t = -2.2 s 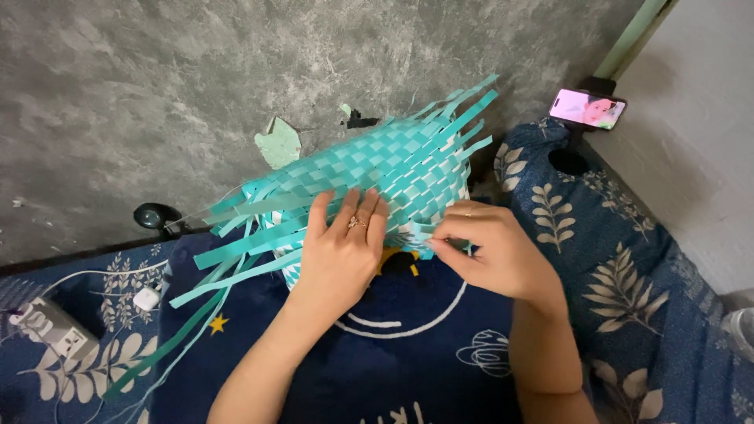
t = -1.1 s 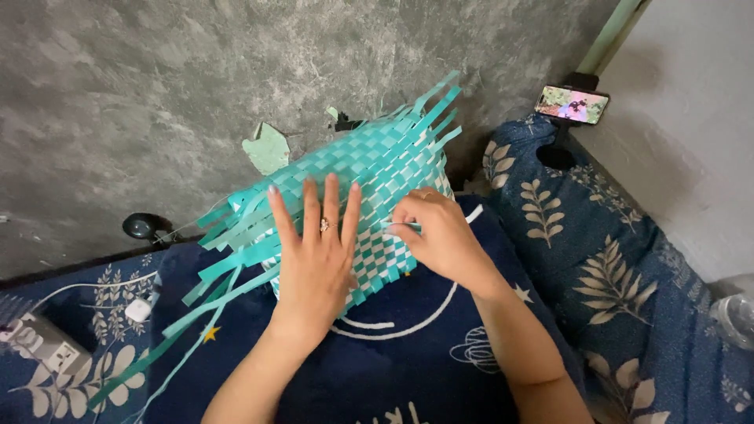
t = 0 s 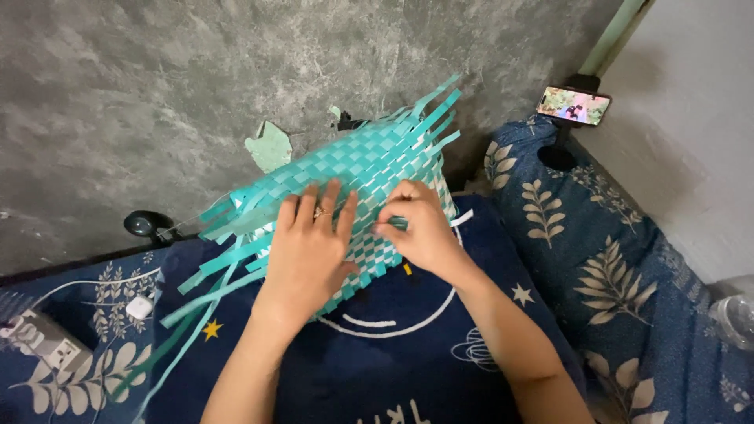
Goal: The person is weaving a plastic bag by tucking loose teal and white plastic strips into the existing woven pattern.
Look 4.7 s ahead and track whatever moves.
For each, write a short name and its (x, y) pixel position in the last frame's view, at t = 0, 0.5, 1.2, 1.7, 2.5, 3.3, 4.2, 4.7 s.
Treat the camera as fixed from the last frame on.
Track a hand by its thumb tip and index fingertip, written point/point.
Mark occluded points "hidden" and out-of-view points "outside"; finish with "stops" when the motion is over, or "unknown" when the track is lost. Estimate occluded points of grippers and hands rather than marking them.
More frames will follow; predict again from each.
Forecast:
teal and white woven plastic bag: (352, 210) (352, 212) (355, 215) (359, 221) (362, 225) (362, 230) (359, 222) (359, 213)
left hand: (354, 272)/(356, 197) (347, 262)/(355, 196) (351, 273)/(372, 223) (348, 260)/(374, 228) (371, 252)/(376, 215) (345, 249)/(345, 230) (338, 267)/(350, 223) (355, 275)/(364, 193)
right hand: (377, 225)/(384, 227) (383, 224)/(386, 225) (353, 262)/(381, 254) (381, 270)/(389, 281) (395, 313)/(421, 329) (407, 297)/(434, 307) (350, 319)/(339, 308) (390, 218)/(390, 235)

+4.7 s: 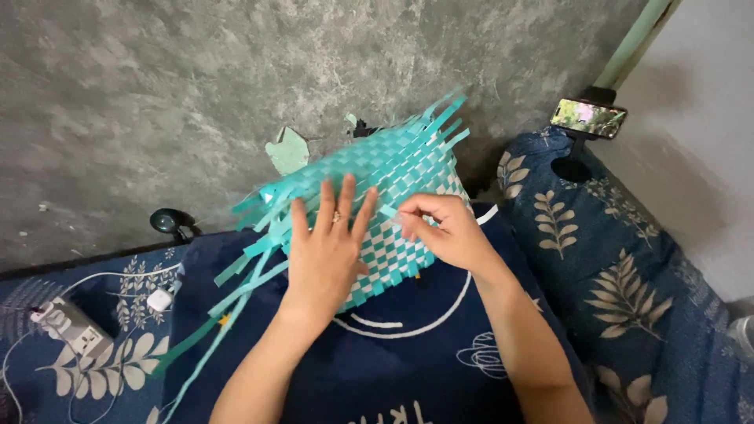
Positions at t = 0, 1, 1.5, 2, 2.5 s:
left hand: (363, 273)/(374, 192) (353, 265)/(369, 199) (354, 266)/(368, 199) (351, 280)/(357, 208) (352, 295)/(356, 225)
right hand: (398, 217)/(397, 233) (387, 227)/(393, 240) (381, 231)/(388, 234) (381, 242)/(389, 246) (338, 255)/(347, 250)

